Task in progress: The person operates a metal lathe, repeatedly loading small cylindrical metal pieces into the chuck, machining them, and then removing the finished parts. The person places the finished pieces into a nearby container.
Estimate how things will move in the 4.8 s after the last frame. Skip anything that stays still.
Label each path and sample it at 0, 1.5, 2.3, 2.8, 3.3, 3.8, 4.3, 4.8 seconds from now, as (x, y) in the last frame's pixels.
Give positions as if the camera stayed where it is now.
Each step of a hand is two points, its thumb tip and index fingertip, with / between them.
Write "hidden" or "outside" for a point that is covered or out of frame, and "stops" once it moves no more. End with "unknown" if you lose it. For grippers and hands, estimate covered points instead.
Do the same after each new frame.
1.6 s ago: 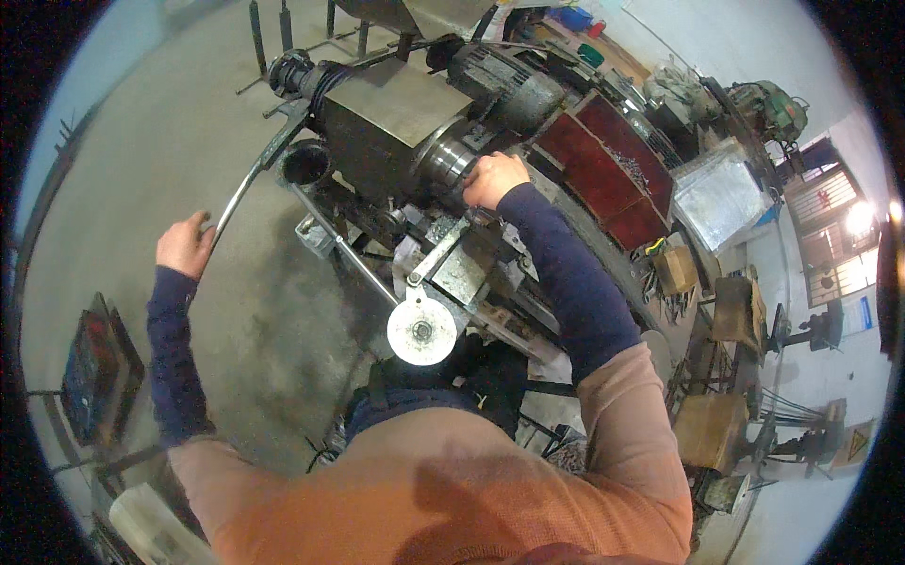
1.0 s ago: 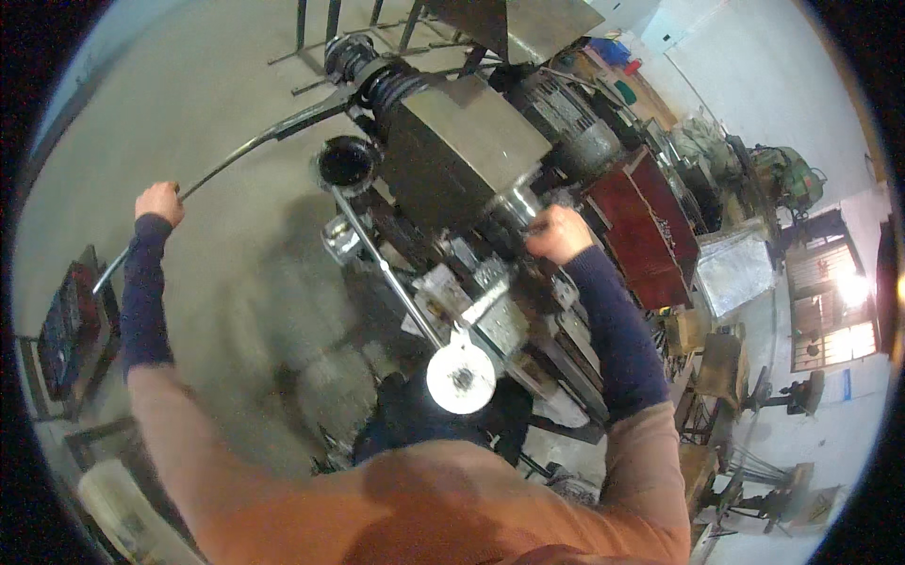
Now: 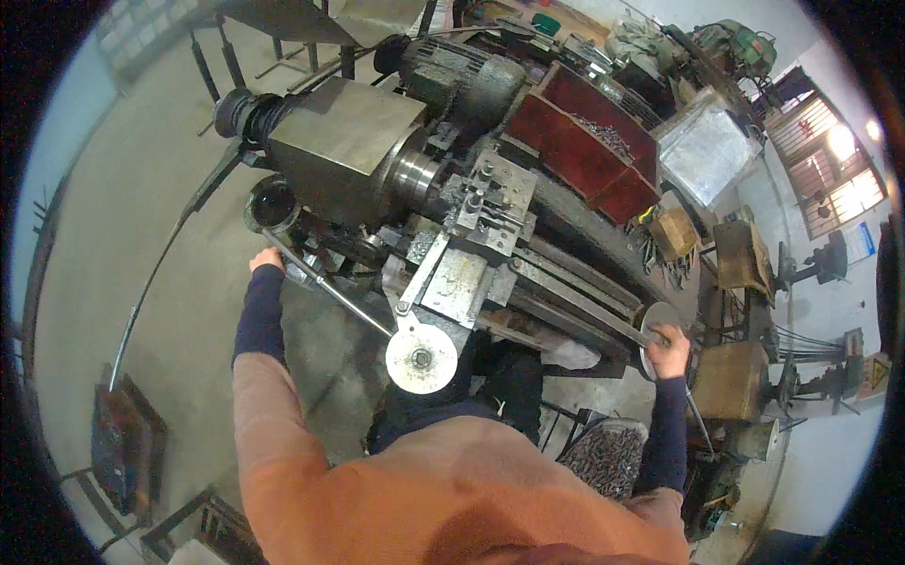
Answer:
long curved steel clamping lever: (175, 234) (175, 234) (175, 234) (175, 234) (175, 234) (175, 234) (175, 234) (174, 291)
cross-slide lever with pale disc: (344, 299) (336, 305) (317, 354) stops
carriage feed lever with grey disc: (696, 415) (657, 410) (660, 415) (664, 413) (693, 397) (701, 412) stops
lathe carriage with tool block: (489, 209) (486, 207) (483, 226) (480, 222) (482, 227) (491, 222) stops
left hand: (278, 259)/(276, 255) (280, 237)/(279, 243) (234, 329)/(233, 329) (235, 327)/(236, 330) (236, 285)/(223, 276) (304, 256)/(295, 258) (251, 232)/(249, 223) (158, 306)/(156, 318)
right hand: (652, 341)/(655, 329) (648, 431)/(657, 435) (649, 438)/(656, 444) (657, 435)/(663, 444) (689, 398)/(700, 395) (653, 419)/(658, 415) (596, 224)/(592, 195) (434, 185)/(437, 177)

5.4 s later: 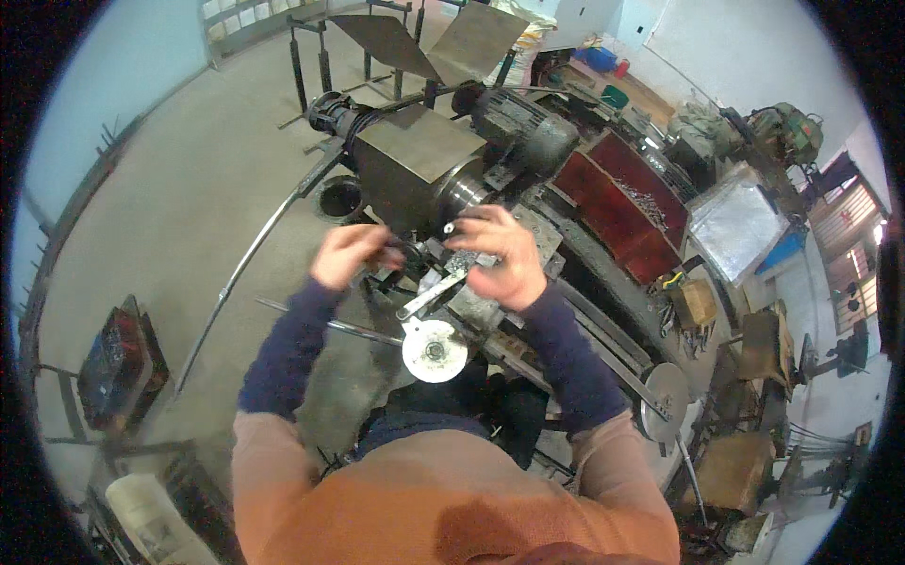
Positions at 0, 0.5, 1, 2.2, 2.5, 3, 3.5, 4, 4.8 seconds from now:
cross-slide lever with pale disc: (341, 326) (341, 326) (341, 326) (341, 326) (341, 326) (336, 324) (333, 330) (337, 326) (379, 291)
carriage feed lever with grey disc: (693, 476) (693, 476) (693, 476) (693, 476) (693, 476) (689, 467) (657, 477) (651, 474) (659, 472)
small cylindrical metal piece: (448, 229) (471, 252) (489, 212) stops
left hand: (380, 233)/(390, 240) (470, 244)/(472, 251) (343, 200)/(343, 198) (280, 215)/(282, 209) (335, 259)/(335, 250) (272, 281)/(266, 277) (248, 296)/(252, 297) (250, 282)/(253, 277) (334, 230)/(334, 236)
right hand: (474, 270)/(457, 246) (482, 288)/(473, 262) (493, 220)/(497, 214) (508, 218)/(508, 206) (628, 319)/(625, 300) (680, 467)/(687, 465) (644, 494)/(650, 495) (636, 491)/(646, 493) (649, 487)/(654, 492)

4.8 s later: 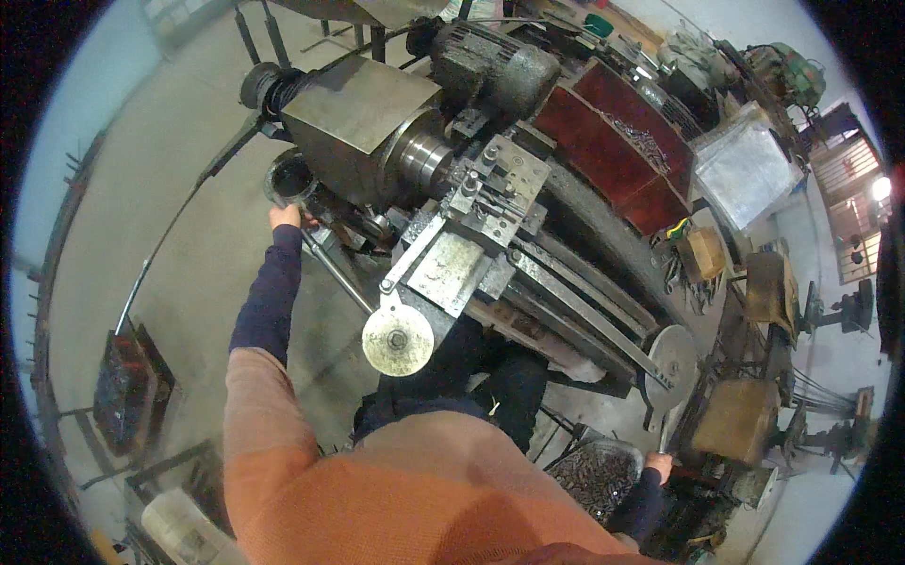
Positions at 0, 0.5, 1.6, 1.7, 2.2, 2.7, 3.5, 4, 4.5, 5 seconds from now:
long curved steel clamping lever: (181, 210) (181, 210) (181, 210) (181, 210) (175, 207) (212, 229) (218, 221) stops
carriage feed lever with grey disc: (663, 442) (672, 441) (697, 452) stops
small cylindrical metal piece: (447, 163) (447, 163) (447, 163) (447, 163) (438, 166) (456, 188) (519, 363) (526, 355) (526, 358) (564, 324)
left hand: (296, 202)/(297, 207) (299, 193)/(298, 199) (321, 235)/(313, 233) (316, 234)/(310, 228) (174, 210)/(166, 205) (221, 271)/(204, 259) (504, 364)/(517, 353) (511, 355)/(520, 345) (510, 354)/(525, 346) (467, 331)/(478, 320)
right hand: (653, 455)/(658, 460) (665, 451)/(673, 456) (649, 426)/(661, 415) (667, 397)/(678, 383) (444, 185)/(449, 172) (463, 200)/(455, 174) (515, 408)/(507, 370) (525, 410)/(513, 362) (523, 414)/(516, 364) (565, 367)/(555, 334)

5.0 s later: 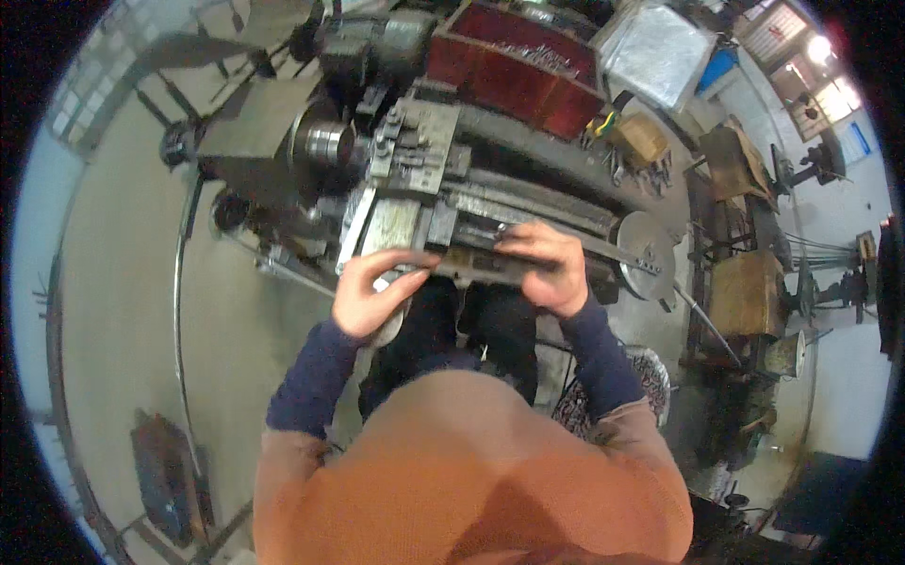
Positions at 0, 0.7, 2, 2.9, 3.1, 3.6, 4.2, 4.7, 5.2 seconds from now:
long curved steel clamping lever: (178, 275) (178, 275) (178, 275) (178, 275) (178, 275) (178, 275) (178, 275) (177, 300) (173, 294)
small cylindrical metal piece: (503, 232) (655, 323) hidden hidden hidden hidden hidden hidden hidden
small cylindrical metal piece: hidden hidden hidden hidden (619, 361) (537, 338) (418, 268) (366, 144) (365, 140)
left hand: (420, 275)/(427, 262) (292, 242)/(286, 235) (273, 230)/(262, 222) (284, 226)/(274, 220) (288, 236)/(285, 228) (513, 343)/(507, 329) (411, 281)/(408, 273) (171, 329)/(163, 321) (176, 336)/(171, 332)
right hand: (528, 276)/(504, 248) (661, 327)/(666, 311) (603, 381)/(604, 370) (597, 367)/(608, 359) (606, 367)/(615, 351) (544, 384)/(540, 344) (461, 296)/(434, 280) (381, 157)/(376, 146) (374, 152)/(372, 143)

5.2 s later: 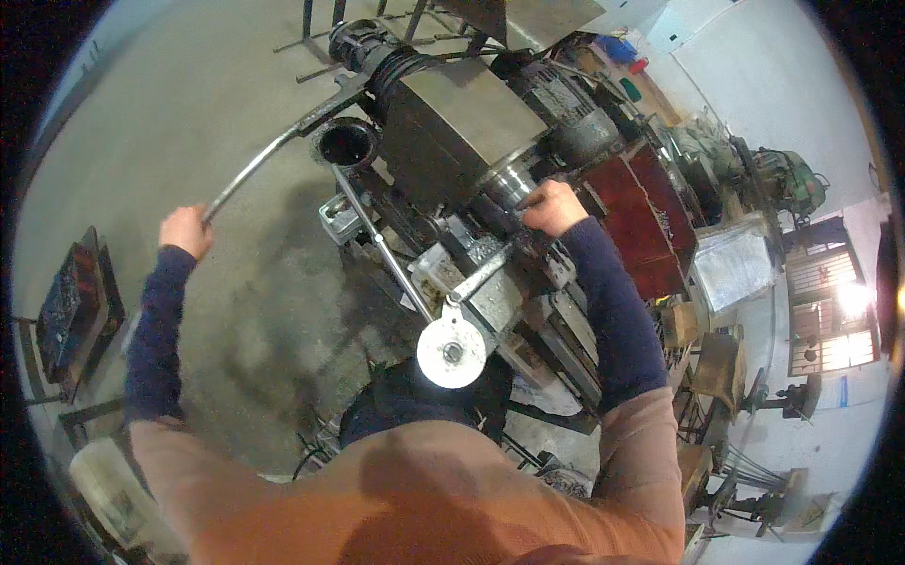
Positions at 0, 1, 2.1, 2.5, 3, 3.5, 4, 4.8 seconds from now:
long curved steel clamping lever: (238, 179) (224, 139) stops
cross-slide lever with pale disc: (387, 257) (387, 257) (383, 274) (406, 276) (373, 265) (359, 310) (353, 310) (339, 308)
carriage feed lever with grey disc: (649, 481) (649, 481) (618, 469) (617, 474) (636, 475) (623, 468) (631, 466) (660, 484)
lathe carriage with tool block: (556, 235) (556, 235) (552, 237) (566, 242) (564, 243) (576, 259) (581, 263) (573, 251)
small cylindrical metal piece: (529, 202) (500, 199) stops
left hand: (201, 219)/(197, 209) (323, 208)/(318, 203) (338, 179)/(330, 174) (349, 178)/(340, 177) (308, 181)/(304, 188) (248, 251)/(246, 253) (241, 246)/(241, 248) (332, 207)/(323, 197)
right hand: (528, 216)/(527, 206) (608, 352)/(615, 333) (600, 485)/(606, 492) (597, 487)/(603, 494) (622, 475)/(628, 481) (599, 487)/(601, 497) (606, 483)/(611, 493) (604, 480)/(622, 476)

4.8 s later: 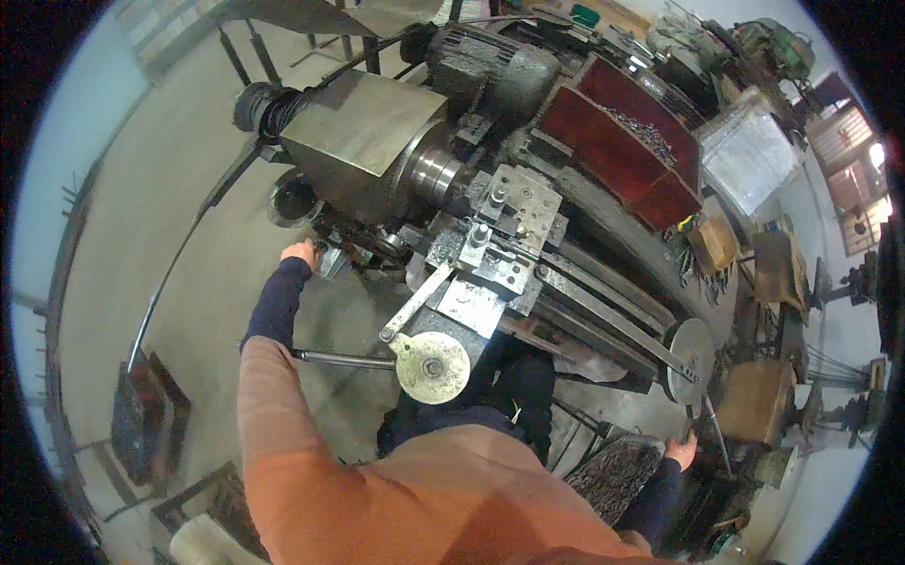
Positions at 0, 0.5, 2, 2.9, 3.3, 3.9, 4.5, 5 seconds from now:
long curved steel clamping lever: (185, 240) (185, 240) (185, 240) (221, 267) (183, 241) (178, 227) (181, 241) (181, 241)
carriage feed lever with grey disc: (718, 432) (718, 432) (718, 432) (718, 432) (718, 432) (718, 432) (718, 432) (720, 411)
small cylindrical metal piece: (461, 188) (461, 188) (483, 244) (473, 178) (495, 180) (486, 193) (468, 182) (468, 182)
left hand: (319, 252)/(309, 245) (315, 260)/(310, 250) (475, 262)/(476, 273) (227, 302)/(213, 303) (168, 270)/(169, 262) (165, 253)/(165, 249) (311, 251)/(300, 240) (287, 267)/(284, 253)
right hand: (674, 440)/(693, 430) (711, 350)/(721, 331) (500, 299)/(485, 282) (472, 194)/(464, 183) (473, 191)/(474, 186) (472, 192)/(477, 189) (555, 220)/(554, 198) (710, 393)/(717, 386)

